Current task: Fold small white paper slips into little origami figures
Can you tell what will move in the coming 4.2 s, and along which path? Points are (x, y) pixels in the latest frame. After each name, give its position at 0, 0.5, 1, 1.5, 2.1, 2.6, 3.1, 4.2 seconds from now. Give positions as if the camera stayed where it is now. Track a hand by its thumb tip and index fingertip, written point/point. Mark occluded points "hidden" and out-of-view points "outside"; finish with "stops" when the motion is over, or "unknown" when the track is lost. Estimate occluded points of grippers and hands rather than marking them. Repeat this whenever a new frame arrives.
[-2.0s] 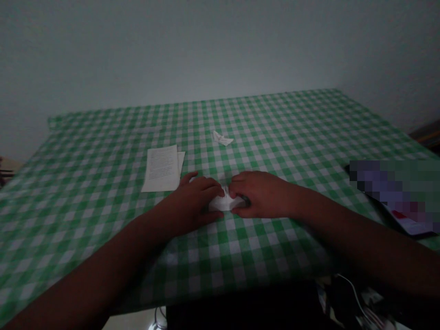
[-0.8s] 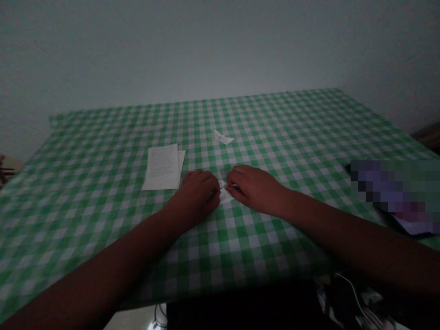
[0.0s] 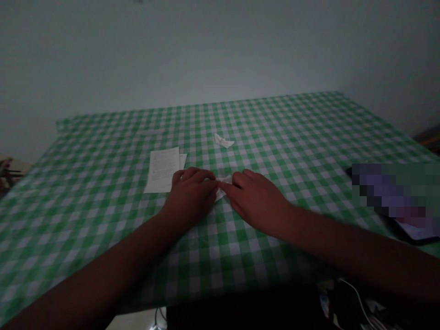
left hand: (214, 191)/(220, 187) (214, 190)/(220, 185) (214, 194)/(222, 184) (222, 202)/(228, 190) (222, 204)/(228, 190) (223, 200)/(228, 192) (218, 199)/(228, 191) (222, 201)/(229, 190)
right hand: (230, 195)/(222, 187) (239, 195)/(223, 186) (248, 179)/(240, 173) (233, 190)/(236, 184) (238, 180)/(242, 176) (233, 187)/(240, 183) (230, 200)/(237, 195) (231, 196)/(240, 191)

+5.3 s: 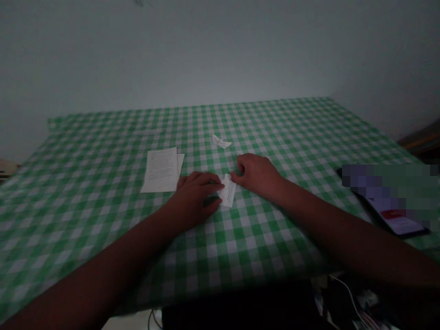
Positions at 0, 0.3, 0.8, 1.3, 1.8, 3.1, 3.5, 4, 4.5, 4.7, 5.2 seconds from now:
small folded white paper slip: (228, 190) (225, 188) (226, 190) (227, 190) (226, 189) (217, 188) (218, 182) (221, 184) (223, 186) (223, 188) (221, 189)
left hand: (218, 201)/(225, 190) (218, 201)/(224, 191) (218, 201)/(225, 191) (217, 201)/(224, 189) (217, 201)/(223, 189) (210, 189)/(211, 194) (206, 187)/(208, 190) (219, 196)/(221, 183) (213, 194)/(218, 190) stops
right hand: (232, 174)/(241, 173) (225, 200)/(234, 192) (226, 195)/(234, 191) (233, 172)/(239, 172) (232, 180)/(234, 177) (220, 197)/(220, 198) (233, 183)/(231, 186) (228, 179)/(237, 187) (231, 188)/(236, 192) (231, 189)/(238, 194) (229, 192)/(231, 195)

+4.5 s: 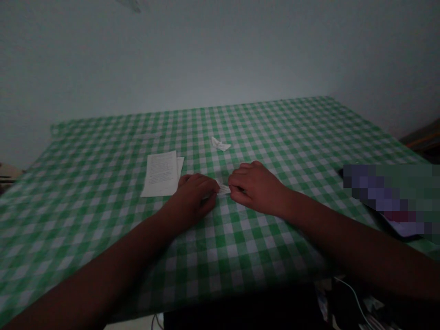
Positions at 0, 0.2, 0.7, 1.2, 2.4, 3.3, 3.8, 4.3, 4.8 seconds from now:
small folded white paper slip: (223, 188) (223, 190) (221, 191) (222, 192) (216, 190) (215, 190) (213, 192) (217, 197) (217, 195)
right hand: (231, 190)/(236, 194) (231, 191)/(238, 196) (230, 195)/(232, 197) (228, 188)/(230, 188) (230, 197)/(218, 193) (233, 201)/(218, 194) (232, 204)/(216, 195) (223, 194)/(222, 194) (220, 197)/(223, 193)

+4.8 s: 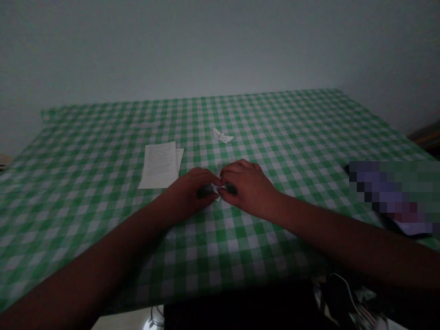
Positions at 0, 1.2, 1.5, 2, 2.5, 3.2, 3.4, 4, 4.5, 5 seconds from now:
right hand: (221, 192)/(223, 187) (231, 179)/(232, 170) (236, 171)/(238, 165) (232, 177)/(235, 169) (230, 179)/(235, 170) (226, 190)/(231, 178) (223, 195)/(229, 181) (221, 200)/(227, 185) stops

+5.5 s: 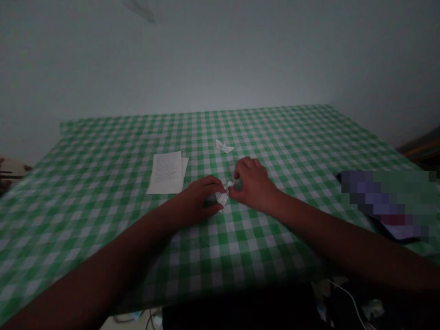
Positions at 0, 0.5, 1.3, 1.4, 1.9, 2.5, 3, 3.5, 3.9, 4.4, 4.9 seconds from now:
left hand: (221, 207)/(229, 195) (220, 207)/(229, 195) (222, 210)/(224, 187) (222, 208)/(225, 188) (218, 201)/(227, 186) (209, 183)/(208, 194) (218, 196)/(215, 195) (216, 194)/(213, 194) (216, 194)/(214, 193) (214, 193)/(214, 191) (213, 192)/(217, 190)
right hand: (231, 188)/(236, 180) (237, 177)/(236, 170) (234, 190)/(235, 192) (233, 192)/(231, 191) (226, 196)/(227, 192) (228, 189)/(228, 194) (229, 188)/(231, 192) (229, 186)/(227, 189) (231, 184)/(232, 190) (229, 191)/(228, 187) (229, 188)/(228, 186)

